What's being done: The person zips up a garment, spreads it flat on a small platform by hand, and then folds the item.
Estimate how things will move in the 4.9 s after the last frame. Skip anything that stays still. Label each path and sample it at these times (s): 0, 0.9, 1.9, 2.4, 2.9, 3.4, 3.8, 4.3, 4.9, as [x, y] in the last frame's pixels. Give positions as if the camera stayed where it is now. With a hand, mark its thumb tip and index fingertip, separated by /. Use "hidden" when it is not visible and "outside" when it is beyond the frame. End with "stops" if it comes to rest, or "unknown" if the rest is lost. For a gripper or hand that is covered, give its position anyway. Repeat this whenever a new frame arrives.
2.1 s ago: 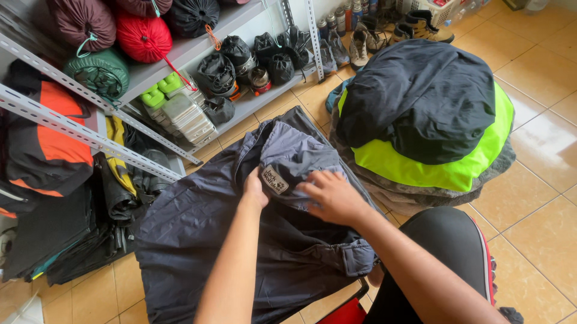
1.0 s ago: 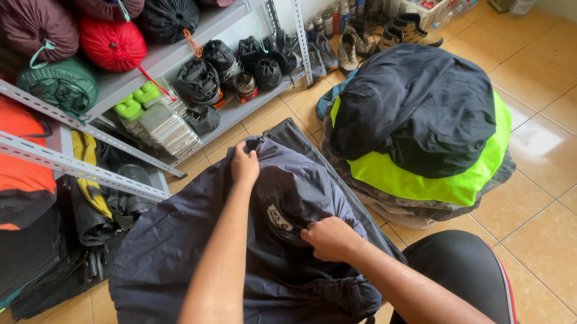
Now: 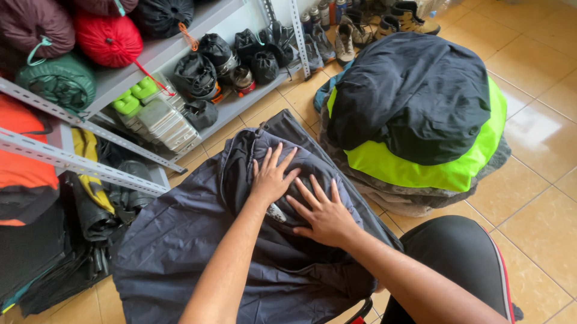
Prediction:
dark gray hooded jacket: [239, 234] [242, 239] [240, 250] [237, 268] [241, 268] [244, 262] [246, 260] [257, 241] [267, 224]
left hand: [299, 171]/[297, 150] [300, 214]/[299, 164] [310, 240]/[315, 218] [348, 269]/[340, 258] [367, 287]/[361, 250] [357, 286]/[351, 263] [248, 214]/[233, 214] [263, 136]/[257, 135] [251, 136]/[257, 136]
right hand: [296, 234]/[289, 198] [330, 210]/[340, 206] [320, 177]/[335, 171] [333, 209]/[339, 180] [341, 219]/[356, 208] [352, 217]/[359, 201] [322, 304]/[318, 270] [362, 276]/[367, 273] [386, 279]/[396, 277]

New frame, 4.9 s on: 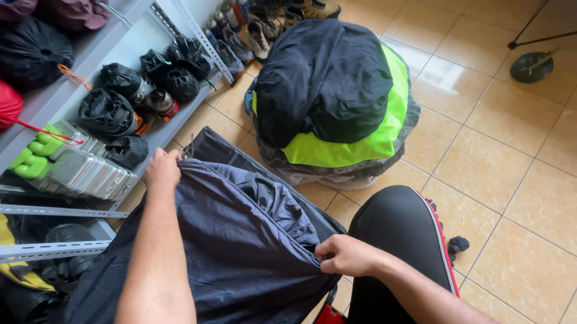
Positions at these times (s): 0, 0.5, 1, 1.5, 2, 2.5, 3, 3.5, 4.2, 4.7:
dark gray hooded jacket: [207, 252] [205, 246] [202, 246] [201, 265] [194, 277] [198, 273] [200, 275] [206, 268] [210, 267] [197, 291]
left hand: [173, 164]/[180, 161] [179, 155]/[191, 154] [178, 138]/[193, 119] [276, 220]/[292, 209] [266, 211]/[267, 215] [271, 196]/[269, 198] [228, 182]/[233, 182] [228, 170]/[229, 171] [220, 173]/[211, 161] outside
right hand: [327, 268]/[335, 263] [313, 264]/[332, 258] [325, 244]/[334, 248] [317, 245]/[322, 242] [313, 234]/[319, 235] [318, 231]/[320, 230] [308, 238]/[316, 227] [274, 210]/[279, 200] [247, 243]/[239, 213] [252, 243]/[241, 212]

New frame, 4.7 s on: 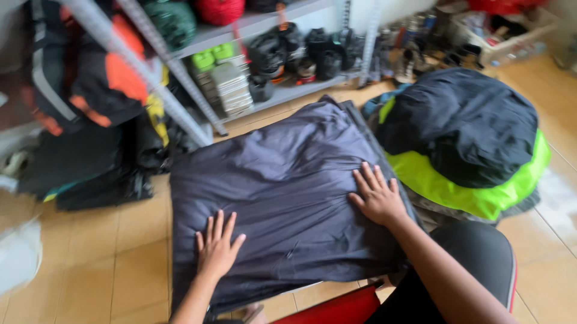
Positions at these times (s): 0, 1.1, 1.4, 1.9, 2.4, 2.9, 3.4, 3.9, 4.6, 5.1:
dark gray hooded jacket: [288, 202] [277, 205] [277, 203] [276, 211] [277, 217] [285, 211] [281, 217] [293, 219] [304, 213] [300, 214]
left hand: [243, 237]/[233, 214] [149, 288]/[149, 282] [125, 295]/[146, 299] [121, 264]/[116, 259] [272, 272]/[277, 276] [133, 279]/[141, 281] [130, 251]/[132, 251] [295, 285]/[312, 258] [256, 226]/[241, 191] [171, 179]/[173, 173]
right hand: [350, 197]/[355, 171] [167, 315]/[160, 289] [135, 309]/[140, 298] [209, 302]/[213, 292] [212, 264]/[214, 229] [188, 291]/[187, 280] [216, 291]/[210, 276] [348, 166]/[335, 170] [360, 200]/[357, 195] [372, 194]/[373, 189]

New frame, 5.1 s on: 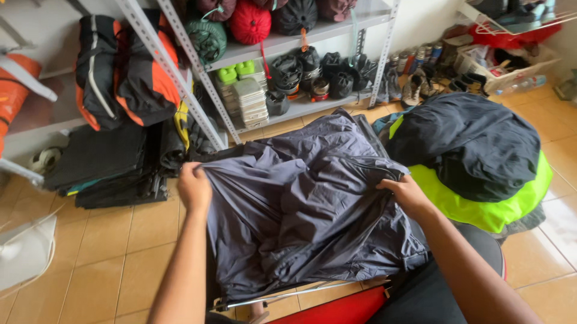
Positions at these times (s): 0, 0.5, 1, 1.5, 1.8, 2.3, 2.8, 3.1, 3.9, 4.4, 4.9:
dark gray hooded jacket: [311, 207] [302, 205] [311, 201] [307, 206] [301, 205] [306, 204] [306, 198] [303, 196] [308, 207] [294, 213] [300, 211]
left hand: [198, 171]/[199, 165] [240, 178]/[249, 171] [324, 202]/[328, 174] [285, 168]/[285, 164] [181, 148]/[178, 147] [181, 192]/[188, 187] [175, 192]/[187, 184] [170, 161]/[172, 142] [245, 267]/[247, 254] [247, 233]/[244, 222] [267, 233]/[259, 216]
right hand: [377, 192]/[378, 187] [340, 177]/[353, 162] [403, 252]/[409, 251] [346, 208]/[360, 181] [359, 162]/[349, 149] [386, 203]/[390, 197] [409, 152]/[394, 141] [372, 127]/[375, 104] [395, 162]/[400, 167] [364, 234]/[384, 234] [350, 253]/[360, 243]

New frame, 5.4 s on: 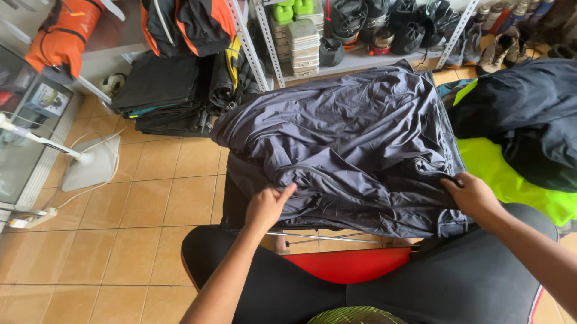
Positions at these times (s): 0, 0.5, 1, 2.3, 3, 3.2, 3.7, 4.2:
dark gray hooded jacket: [343, 153] [338, 154] [341, 148] [342, 157] [338, 162] [326, 161] [327, 157] [333, 148]
left hand: [297, 187]/[281, 201] [324, 177]/[302, 164] [284, 166]/[282, 152] [197, 205]/[194, 193] [192, 219]/[189, 211] [179, 219]/[178, 212] [167, 211]/[168, 209] [176, 212]/[169, 218]
right hand: [442, 180]/[450, 181] [437, 204]/[447, 196] [452, 163]/[455, 144] [459, 179]/[478, 190] [487, 216]/[473, 188] [458, 196]/[451, 189] [443, 209]/[461, 209] [485, 161]/[495, 167]

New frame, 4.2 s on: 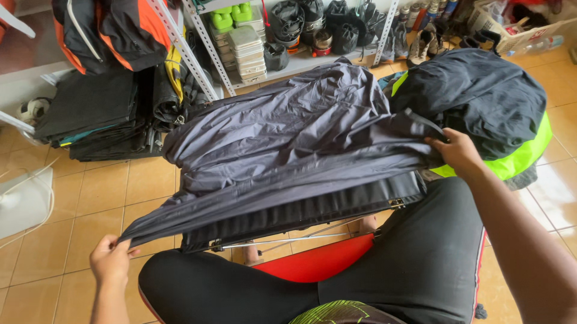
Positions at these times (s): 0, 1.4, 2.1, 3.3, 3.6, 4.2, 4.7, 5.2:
dark gray hooded jacket: [288, 148] [293, 160] [292, 158] [285, 162] [292, 159] [253, 148] [258, 150] [247, 148]
left hand: [129, 240]/[122, 248] [210, 255]/[210, 228] [197, 237]/[205, 225] [194, 185]/[179, 177] [215, 189]/[190, 177] [190, 195]/[177, 187] [182, 185]/[178, 184] [182, 199]/[184, 177]
right hand: [423, 142]/[432, 147] [390, 213]/[382, 191] [400, 195]/[390, 181] [348, 136]/[350, 136] [255, 131]/[255, 133] [184, 127]/[182, 126] [210, 109]/[215, 108] [183, 130]/[190, 121]

